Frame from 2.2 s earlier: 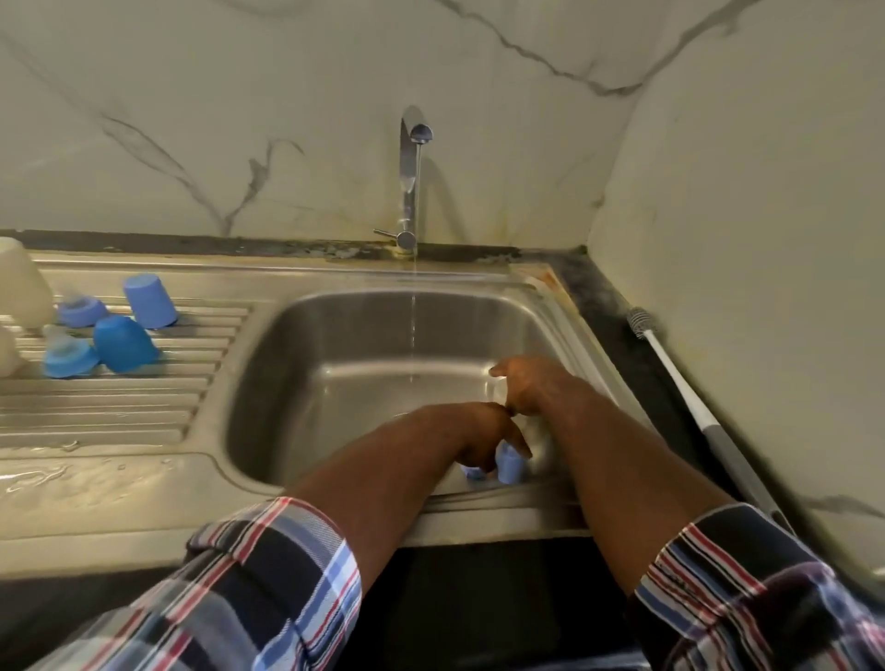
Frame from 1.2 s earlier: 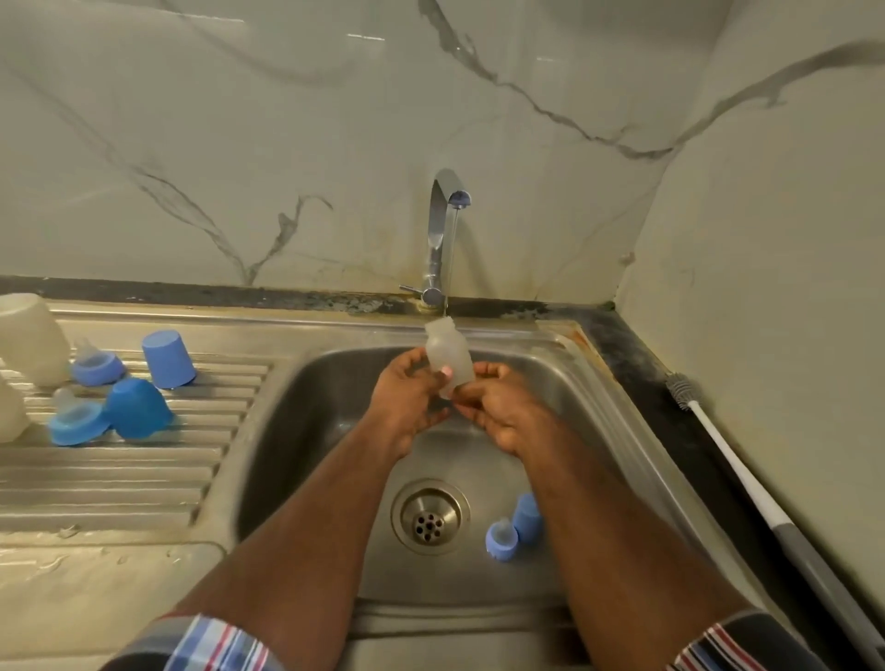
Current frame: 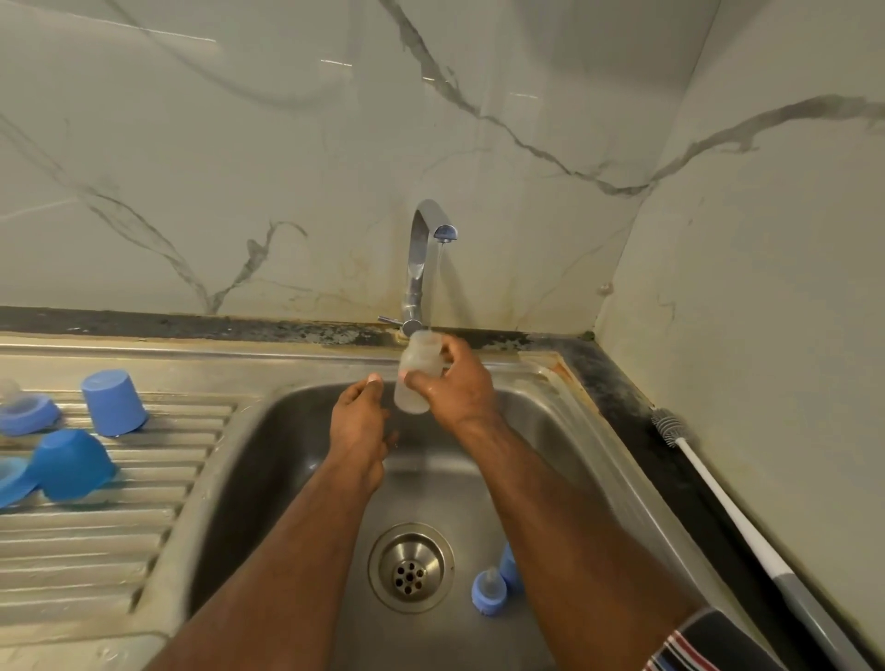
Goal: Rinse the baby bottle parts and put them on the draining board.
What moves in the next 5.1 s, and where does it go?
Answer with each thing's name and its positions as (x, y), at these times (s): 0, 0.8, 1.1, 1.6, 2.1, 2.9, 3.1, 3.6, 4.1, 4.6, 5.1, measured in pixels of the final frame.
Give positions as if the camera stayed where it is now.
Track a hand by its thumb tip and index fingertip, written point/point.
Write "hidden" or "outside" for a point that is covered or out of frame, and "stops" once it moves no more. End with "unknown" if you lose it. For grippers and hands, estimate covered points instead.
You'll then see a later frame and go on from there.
small translucent baby bottle: (419, 371) (427, 364) (417, 353) (415, 362) (426, 364) (416, 373) (408, 376) (403, 360) (415, 379) (418, 361) (422, 388)
left hand: (376, 376)/(384, 376) (421, 380)/(423, 368) (412, 380)/(412, 361) (419, 380)/(401, 359) (420, 377)/(421, 362) (390, 380)/(401, 381) (390, 385)/(376, 365) (385, 401)/(378, 374) (392, 398)/(406, 400) (380, 387)/(392, 394) (381, 390)/(396, 398)
right hand: (401, 376)/(427, 340) (434, 343)/(433, 322) (396, 344)/(428, 336) (444, 333)/(422, 350) (427, 308)/(419, 337) (416, 349)/(424, 332) (427, 356)/(426, 346) (385, 365)/(417, 330) (390, 356)/(420, 333) (392, 351)/(418, 337) (396, 370)/(416, 350)

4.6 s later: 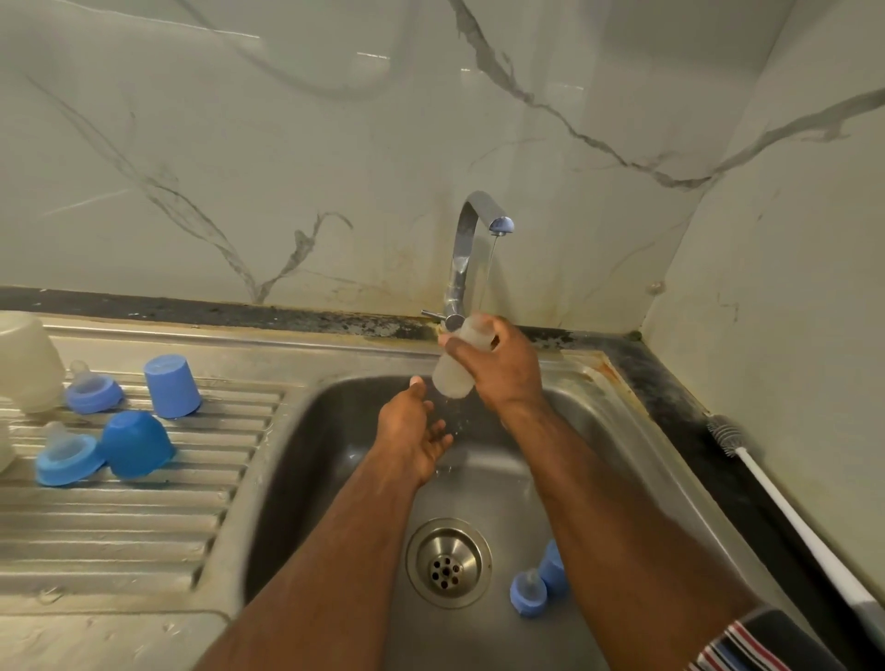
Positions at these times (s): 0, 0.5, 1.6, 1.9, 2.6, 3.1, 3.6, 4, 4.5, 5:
small translucent baby bottle: (463, 357) (466, 384) (460, 377) (459, 365) (456, 379) (436, 383) (163, 397) outside outside outside
left hand: (423, 382)/(434, 390) (425, 385)/(438, 394) (437, 390)/(439, 373) (420, 389)/(427, 386) (468, 386)/(438, 337) (436, 396)/(415, 347) (107, 438)/(106, 385) outside outside (323, 480)/(333, 423)
right hand: (438, 346)/(463, 333) (440, 366)/(461, 346) (460, 349)/(474, 343) (446, 349)/(464, 335) (478, 400)/(463, 395) (428, 405)/(436, 359) (55, 458)/(142, 376) outside outside (343, 457)/(336, 450)

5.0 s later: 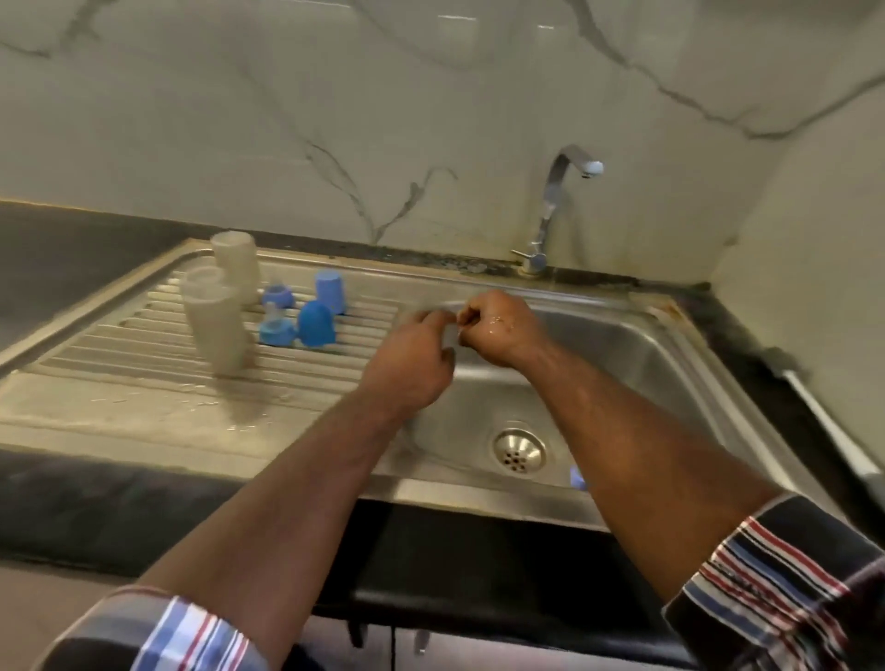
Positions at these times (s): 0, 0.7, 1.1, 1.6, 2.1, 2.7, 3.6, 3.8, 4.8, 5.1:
small blue collar with nipple: (577, 477) (586, 479) (574, 431) (508, 308) (504, 303) (517, 323) (537, 308) (530, 307) (541, 307) (537, 305)
small light blue bottle cap: (616, 455) (621, 460) (574, 336) (554, 300) (546, 325) (541, 385) stops
left hand: (450, 348)/(455, 314) (592, 469)/(590, 437) (563, 426)/(568, 427) (504, 314)/(514, 318) (509, 292)/(514, 312) (520, 321)/(519, 316) (535, 305)/(541, 295) (528, 307)/(530, 297) (541, 308)/(541, 290) (538, 311)/(537, 300)
right hand: (460, 339)/(455, 335) (614, 460)/(618, 445) (571, 367)/(565, 331) (535, 322)/(551, 291) (531, 338)/(546, 306) (540, 410)/(545, 375) (537, 303)/(537, 305) (532, 281)/(526, 292) (546, 302)/(544, 284) (543, 297)/(541, 296)

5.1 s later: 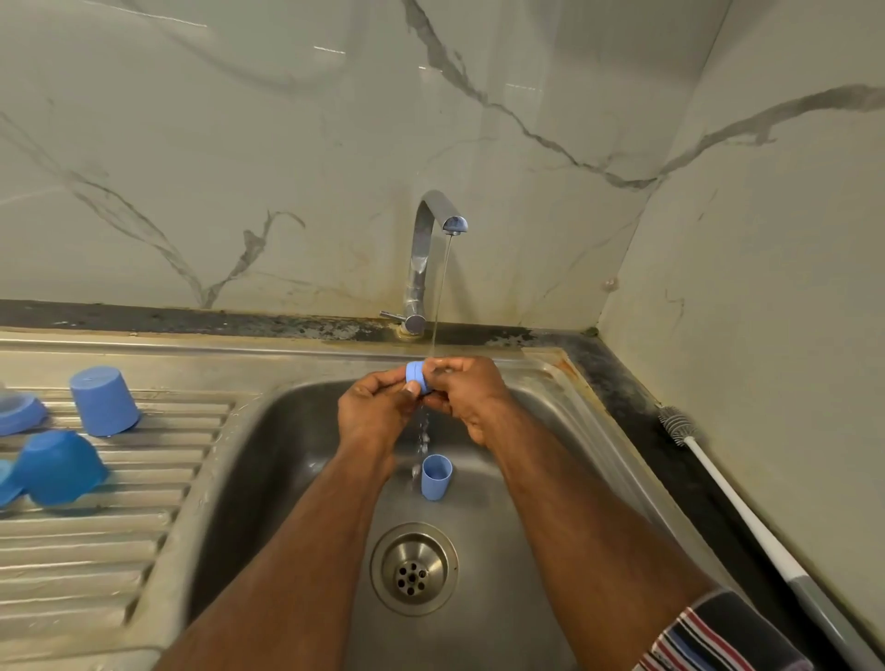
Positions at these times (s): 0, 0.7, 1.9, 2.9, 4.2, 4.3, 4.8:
small blue collar with nipple: (418, 378) (427, 381) (419, 370) (427, 374) (389, 397) (385, 399) (383, 408)
small light blue bottle cap: (436, 477) (436, 477) (436, 477) (436, 477) (430, 477) (424, 494) (400, 465)
left hand: (416, 391)/(414, 376) (420, 385)/(427, 384) (425, 385)/(412, 363) (401, 388)/(418, 381) (402, 409)/(390, 364) (398, 406)/(384, 371) (394, 414)/(374, 390)
right hand: (422, 370)/(420, 368) (420, 366)/(418, 361) (431, 352)/(417, 370) (434, 365)/(429, 364) (431, 474)/(436, 456) (433, 443)/(426, 441) (396, 492)/(400, 475)

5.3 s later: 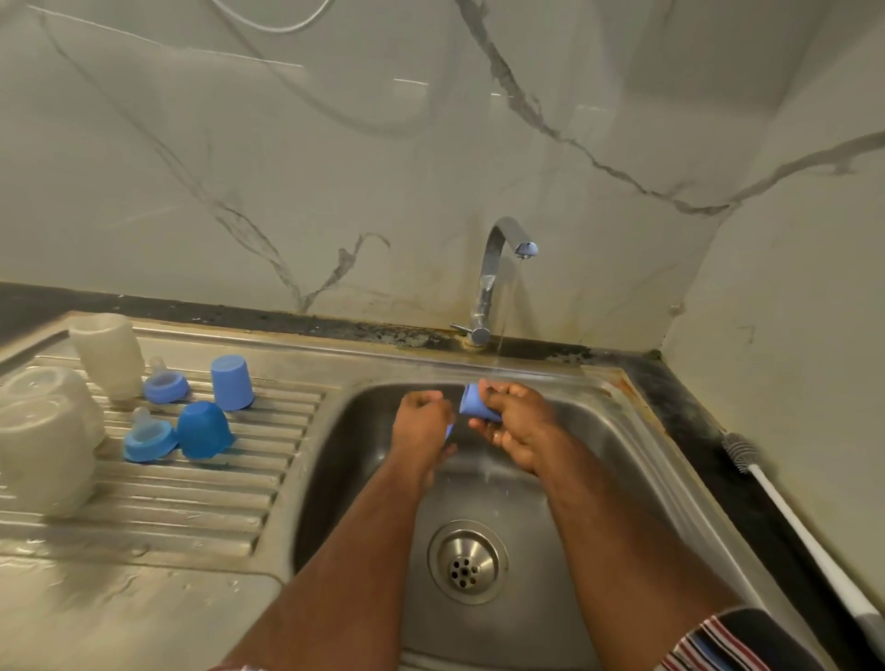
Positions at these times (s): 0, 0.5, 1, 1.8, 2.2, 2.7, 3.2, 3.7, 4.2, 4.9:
small blue collar with nipple: (448, 430) (473, 432) (461, 434) (470, 430) (471, 429) (468, 423) (461, 419) (472, 427) (481, 427) (474, 418)
small light blue bottle cap: (480, 401) (487, 388) (492, 393) (489, 398) (489, 397) (483, 391) (474, 384) (488, 389) (494, 384) (497, 377)
left hand: (450, 416)/(447, 399) (485, 392)/(482, 382) (468, 405)/(470, 389) (474, 394)/(483, 401) (474, 398)/(483, 404) (464, 391)/(477, 389) (455, 390)/(460, 379) (477, 387)/(476, 372) (473, 377)/(492, 390) (488, 382)/(474, 364)
right hand: (477, 384)/(479, 388) (501, 390)/(498, 372) (478, 387)/(491, 370) (491, 378)/(482, 379) (498, 393)/(497, 392) (490, 377)/(483, 380) (485, 389)/(473, 381) (493, 368)/(488, 383) (495, 383)/(501, 363) (488, 371)/(502, 361)

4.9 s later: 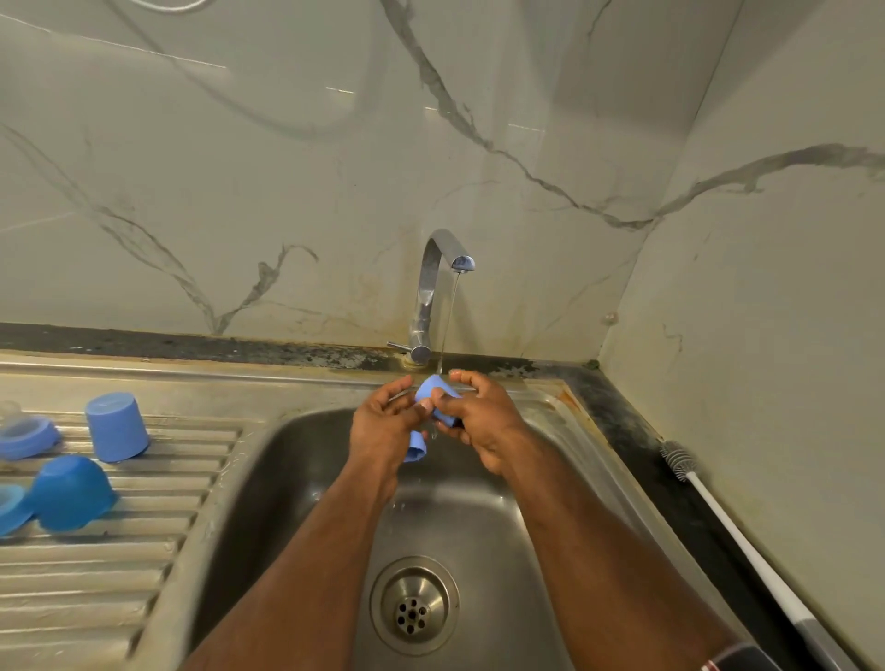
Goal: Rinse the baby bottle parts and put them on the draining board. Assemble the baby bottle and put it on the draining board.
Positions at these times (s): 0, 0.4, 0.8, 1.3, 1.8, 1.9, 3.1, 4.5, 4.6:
small blue collar with nipple: (415, 445) (404, 446) (421, 440) (449, 422) (417, 415) (414, 407) (196, 523) outside outside
small light blue bottle cap: (438, 398) (440, 384) (444, 404) (459, 367) (429, 395) (428, 398) (293, 501) (31, 572) (31, 572)
chrome faucet lever: (400, 347) (400, 347) (400, 347) (400, 347) (400, 347) (398, 346) (420, 328) stops
left hand: (429, 405)/(414, 385) (400, 412)/(402, 411) (419, 414)/(422, 420) (459, 404)/(457, 393) (412, 390)/(392, 357) (408, 383)/(407, 351) (178, 517)/(193, 499) outside outside
right hand: (429, 393)/(443, 380) (436, 397)/(452, 372) (428, 419)/(436, 381) (444, 360)/(443, 364) (427, 361)/(431, 352) (429, 366)/(425, 374) (272, 536)/(292, 482) outside/(16, 393) outside/(24, 395)

